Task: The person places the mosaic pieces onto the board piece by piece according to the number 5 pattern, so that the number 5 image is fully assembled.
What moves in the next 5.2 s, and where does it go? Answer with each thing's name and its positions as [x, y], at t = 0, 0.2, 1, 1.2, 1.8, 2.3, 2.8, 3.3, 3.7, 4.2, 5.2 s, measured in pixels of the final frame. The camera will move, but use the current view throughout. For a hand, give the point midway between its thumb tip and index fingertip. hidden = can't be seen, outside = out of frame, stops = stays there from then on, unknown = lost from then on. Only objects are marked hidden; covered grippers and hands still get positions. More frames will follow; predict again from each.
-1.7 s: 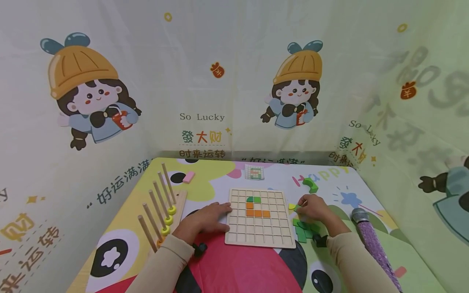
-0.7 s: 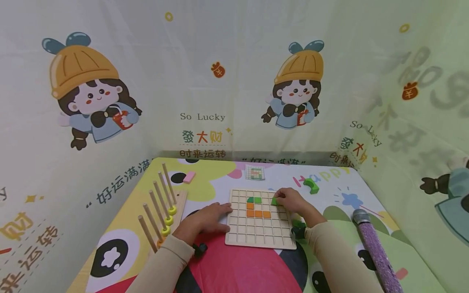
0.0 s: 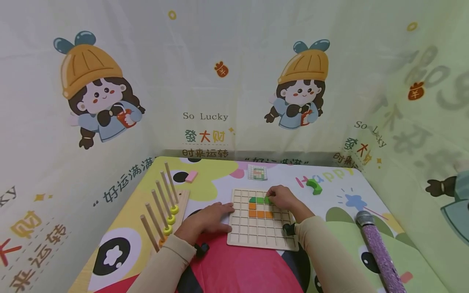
light green square tile: [299, 223] [299, 223] [299, 223] [299, 223] [300, 223] [300, 219] [291, 208] [278, 201] stops
right hand: [268, 200] [268, 201] [294, 204] [297, 216] [300, 226] [301, 223] [291, 210] [278, 202] [275, 201] [275, 202] [294, 203]

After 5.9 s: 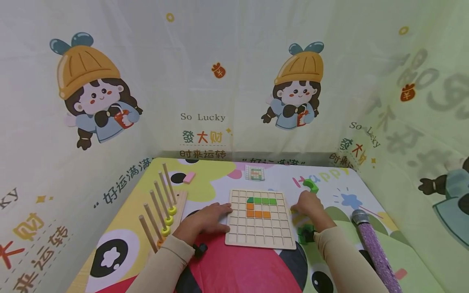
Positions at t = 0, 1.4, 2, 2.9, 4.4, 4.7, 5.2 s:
yellow quarter-circle tile: [293, 209] [277, 211] [273, 214] stops
green square tile: hidden hidden hidden hidden [304, 228] [301, 227] [290, 218]
right hand: [298, 210] [278, 212] [274, 216] [274, 217] [302, 234] [301, 230] [290, 220]

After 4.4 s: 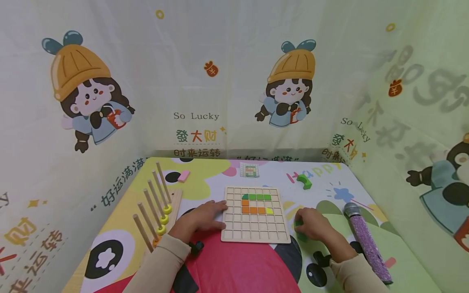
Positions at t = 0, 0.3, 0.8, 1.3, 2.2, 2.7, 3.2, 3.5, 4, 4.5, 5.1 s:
green square tile: [298, 223] [296, 222] [285, 213] [270, 217] stops
green square tile: hidden hidden hidden hidden hidden hidden [307, 220] [307, 222] [304, 221] [282, 222] [272, 224]
right hand: [297, 229] [296, 225] [285, 216] [272, 219] [271, 221] [287, 222] [307, 224] [308, 226] [307, 223] [285, 224] [274, 226]

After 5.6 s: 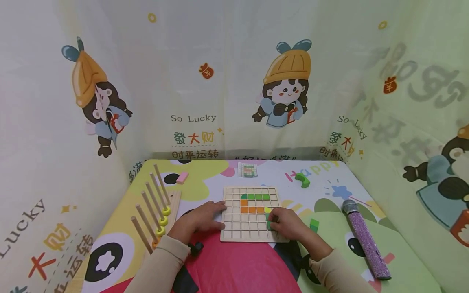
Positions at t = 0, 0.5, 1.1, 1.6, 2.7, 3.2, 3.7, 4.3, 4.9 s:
dark green quarter-circle tile: [305, 231] [305, 231] [305, 231] [303, 230] [287, 225] [272, 232] stops
right hand: [271, 227] [272, 226] [304, 223] [305, 233] [288, 227] [274, 234] [271, 236] [272, 233] [307, 231]

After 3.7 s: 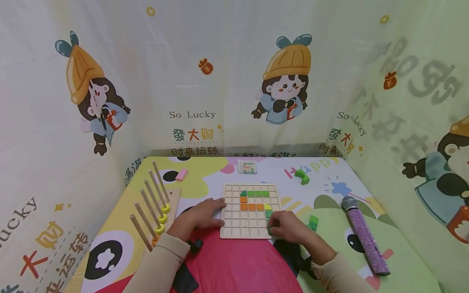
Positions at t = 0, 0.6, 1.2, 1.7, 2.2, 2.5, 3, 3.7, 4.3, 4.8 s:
green square tile: hidden hidden [306, 226] [307, 226] [307, 227] [304, 226] [293, 222] [267, 227] [261, 230] [261, 231]
right hand: [271, 233] [271, 230] [306, 228] [309, 231] [309, 231] [308, 230] [294, 224] [270, 228] [262, 232] [262, 233]

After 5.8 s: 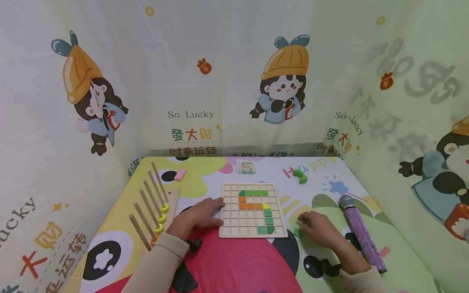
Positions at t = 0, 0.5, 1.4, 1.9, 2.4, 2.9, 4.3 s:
green square tile: [298, 233] [298, 232] [283, 224] [259, 227] [251, 229] stops
right hand: [300, 228] [298, 235] [285, 227] [260, 229] [252, 230] [252, 230] [279, 227]

